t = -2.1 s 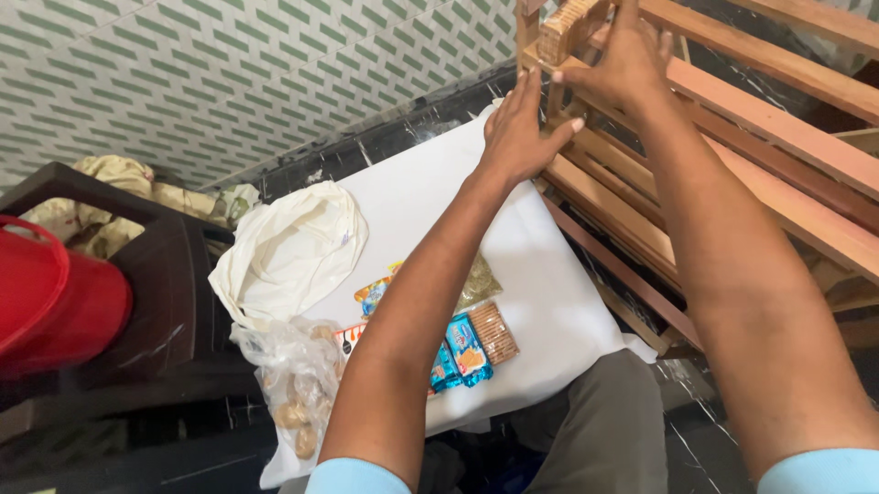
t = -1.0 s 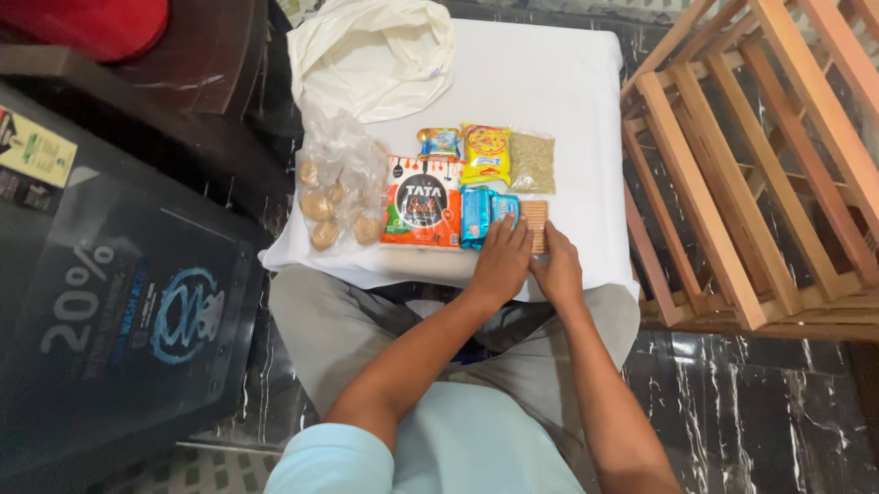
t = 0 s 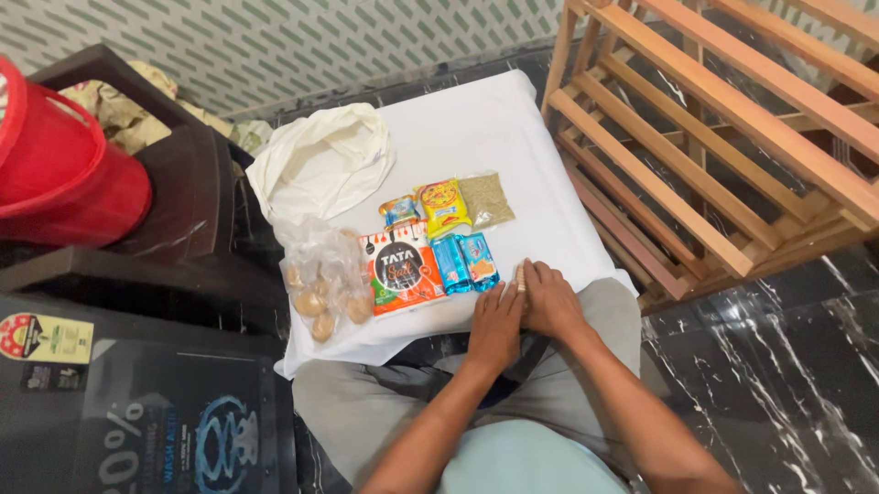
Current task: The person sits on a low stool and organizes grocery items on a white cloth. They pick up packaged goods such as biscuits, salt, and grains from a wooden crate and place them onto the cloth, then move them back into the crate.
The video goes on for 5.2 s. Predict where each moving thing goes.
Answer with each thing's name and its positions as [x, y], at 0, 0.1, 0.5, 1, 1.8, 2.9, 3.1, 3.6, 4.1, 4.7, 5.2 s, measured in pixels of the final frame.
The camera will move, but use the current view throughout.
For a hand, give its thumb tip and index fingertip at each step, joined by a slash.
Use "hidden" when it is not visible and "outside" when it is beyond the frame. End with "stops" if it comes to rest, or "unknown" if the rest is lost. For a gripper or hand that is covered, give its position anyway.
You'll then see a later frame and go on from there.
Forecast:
clear pack of brown biscuits: [521, 279] [531, 280] [548, 254] [566, 181] outside hidden hidden hidden hidden outside outside
blue biscuit pack: [478, 261] [478, 261] [478, 261] [478, 261] [478, 261] [478, 261] [478, 261] [482, 255] [501, 261] [520, 271] [543, 251]
left hand: [517, 324]/[521, 291] [516, 322]/[521, 287] [539, 295]/[531, 260] [551, 223]/[552, 182] [636, 31]/outside [543, 187]/[530, 149] [503, 263]/[493, 229] [491, 300]/[482, 262] [507, 311]/[505, 277] [516, 307]/[498, 272] [531, 284]/[523, 254]
right hand: [518, 311]/[529, 259] [518, 307]/[545, 256] [535, 284]/[568, 223] [561, 206]/[607, 128] outside [604, 103]/[667, 32] [540, 210]/[565, 157] [498, 286]/[491, 245] [508, 296]/[506, 249] [509, 293]/[539, 245] [533, 280]/[565, 227]

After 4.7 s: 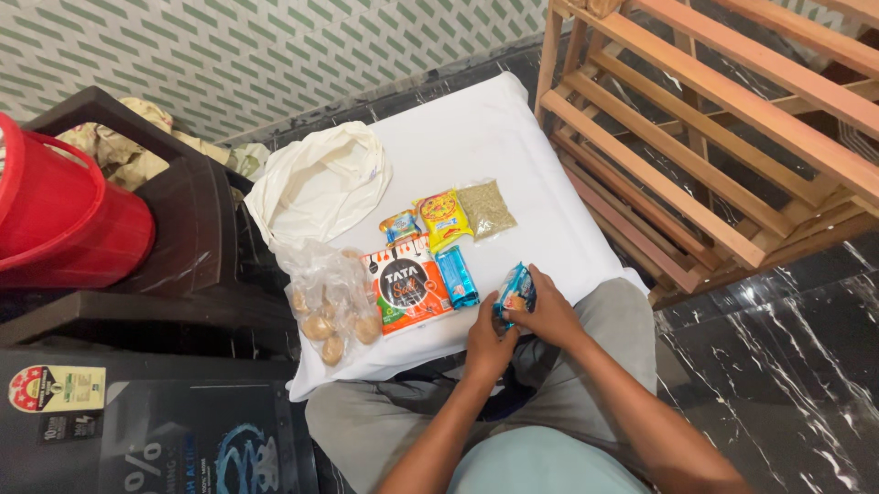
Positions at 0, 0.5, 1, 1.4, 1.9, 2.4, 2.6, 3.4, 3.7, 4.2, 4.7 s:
blue biscuit pack: [515, 295] [535, 277] [608, 128] outside outside outside outside outside stops
blue biscuit pack: [456, 277] [456, 277] [456, 277] hidden hidden hidden hidden [449, 271] [468, 289] [491, 295] [526, 285]
left hand: [515, 330]/[494, 295] [528, 307]/[517, 276] [575, 190]/[561, 157] [631, 71]/[621, 22] [637, 47]/outside [637, 60]/outside [629, 76]/[600, 14] [473, 301]/[452, 276] [481, 327]/[467, 296] [512, 352]/[495, 308] [529, 335]/[510, 293]
right hand: [506, 316]/[533, 263] [529, 303]/[558, 246] [600, 155]/[656, 90] [645, 23]/outside [628, 15]/outside [621, 16]/outside [618, 22]/outside [486, 281]/[485, 241] [488, 322]/[460, 272] [501, 321]/[492, 274] [512, 322]/[545, 259]

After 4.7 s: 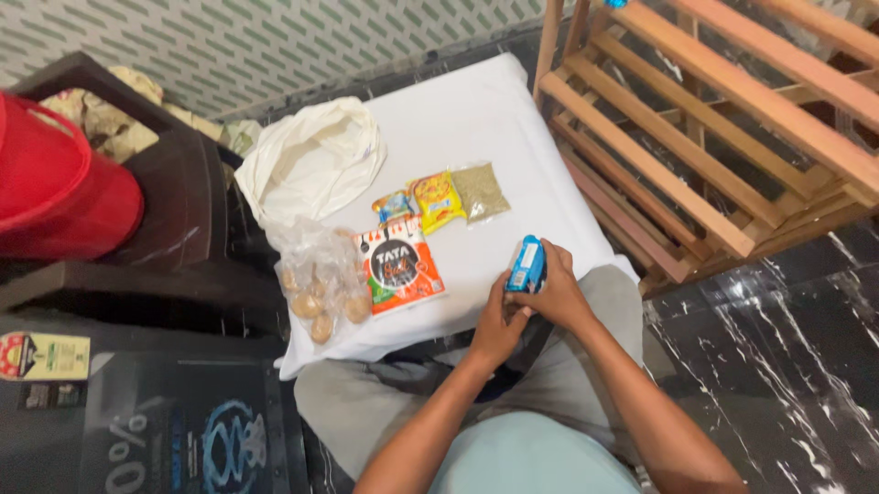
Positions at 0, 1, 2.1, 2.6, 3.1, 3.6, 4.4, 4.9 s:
blue biscuit pack: [526, 265] outside outside outside stops
left hand: [528, 313]/[510, 272] [652, 62]/outside [651, 51]/outside [547, 199]/[520, 162] [446, 287]/[412, 257] [453, 304]/[415, 273] [469, 298]/[436, 265] [462, 287]/[434, 254]
right hand: [511, 301]/[545, 240] [648, 14]/outside [631, 6]/outside [595, 113]/[645, 50] [458, 270]/[458, 231] [444, 288]/[435, 269] [464, 263]/[459, 247] [438, 211]/[422, 181]

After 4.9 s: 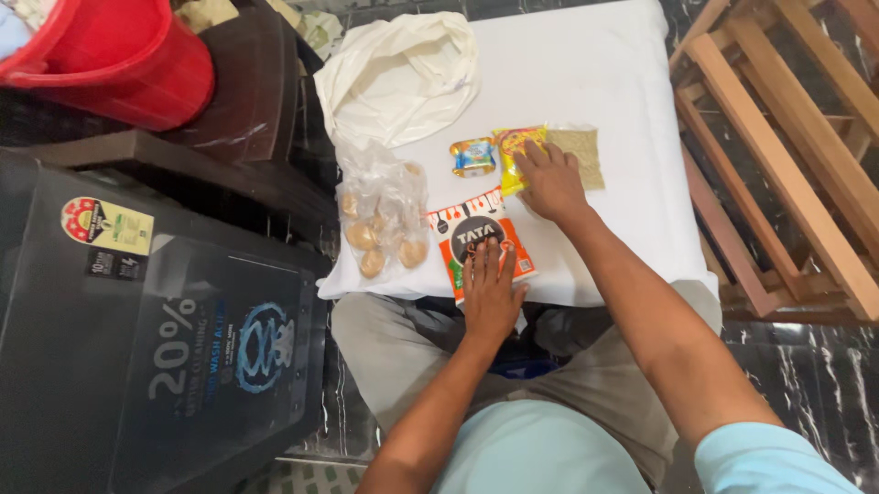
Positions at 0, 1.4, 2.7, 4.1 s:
small blue and gold snack pack: [472, 156] [568, 208] [869, 112] outside
orange Tata Salt packet: [479, 243] [460, 221] stops
left hand: [526, 287]/[508, 245] [531, 253]/[508, 226] [856, 148]/outside [724, 168]/[721, 108]
right hand: [524, 193]/[518, 154] [572, 229]/[592, 194] [862, 148]/outside outside

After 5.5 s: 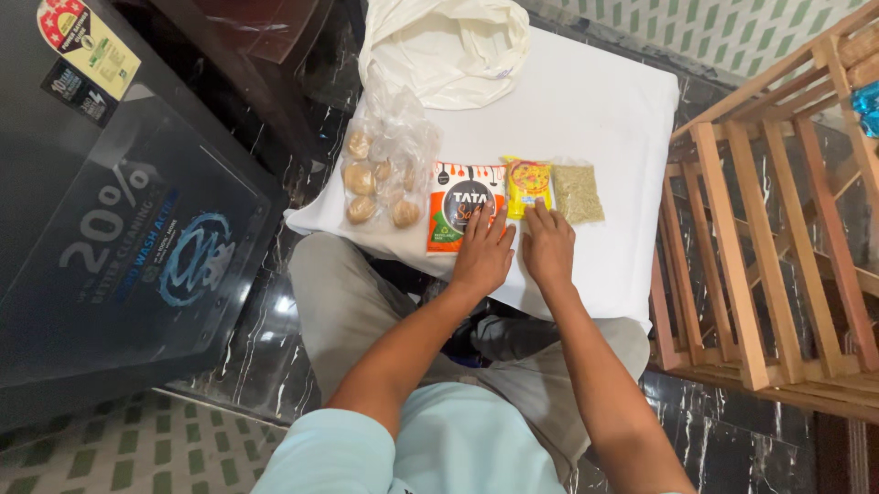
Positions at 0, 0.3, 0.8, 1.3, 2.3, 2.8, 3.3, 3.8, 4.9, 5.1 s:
yellow Maggi noodle packet: [529, 187] [533, 198] [538, 195] [532, 226] [690, 298] outside outside outside stops
orange Tata Salt packet: [467, 207] [467, 207] [467, 207] [467, 207] [467, 207] [467, 207] [467, 207] [467, 207] [489, 211] [493, 229]
left hand: [513, 253]/[511, 225] [513, 256]/[512, 232] [519, 266]/[521, 228] [517, 266]/[516, 231] [678, 305]/[694, 277] outside outside [781, 256]/[803, 216] [494, 237]/[480, 219] [501, 247]/[466, 225]
right hand: [527, 239]/[529, 209] [536, 248]/[540, 227] [525, 227]/[549, 200] [525, 260]/[552, 224] [662, 334]/[759, 295] outside outside outside [520, 241]/[541, 221] [529, 258]/[541, 246]

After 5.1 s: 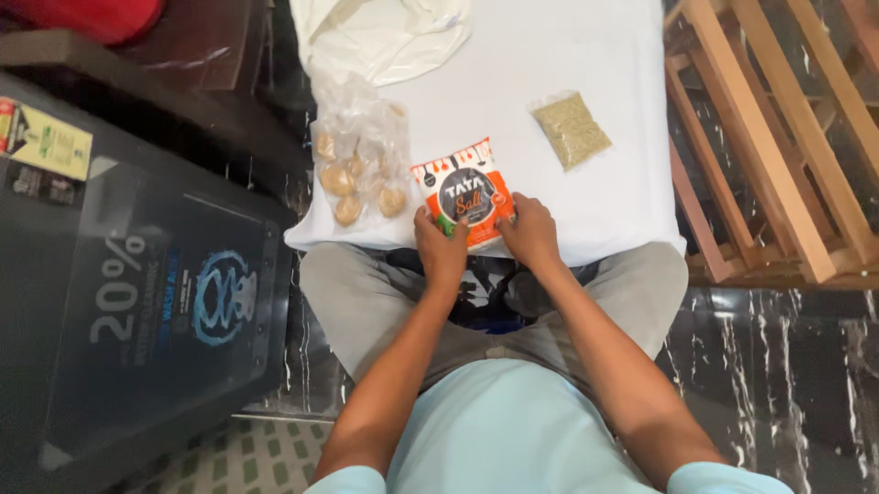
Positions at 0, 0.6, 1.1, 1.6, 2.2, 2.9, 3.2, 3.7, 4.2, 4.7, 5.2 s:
orange Tata Salt packet: [464, 196] [508, 250] [620, 235] [764, 97] [751, 44] [769, 34] [776, 40] stops
clear packet of green seeds: [571, 129] [571, 129] [571, 129] [571, 129] [571, 129] [571, 129] [571, 129] [572, 125] [525, 195] [596, 251] [731, 202]
left hand: [464, 220]/[425, 207] [514, 257]/[511, 239] [621, 266]/[631, 226] [722, 138]/[752, 83] [716, 76]/[740, 23] [694, 93]/[706, 48] [597, 142]/[601, 106] [508, 239]/[505, 208] [527, 219]/[526, 216] [600, 251]/[595, 257] [714, 219]/[709, 197]
right hand: [500, 221]/[511, 205] [534, 260]/[554, 247] [629, 239]/[639, 221] [778, 85]/[833, 97] [767, 15]/[810, 24] [734, 64]/[793, 38] [701, 107]/[738, 86] [556, 165]/[588, 128] [536, 229]/[543, 211] [591, 289]/[631, 241] [728, 222]/[790, 210]

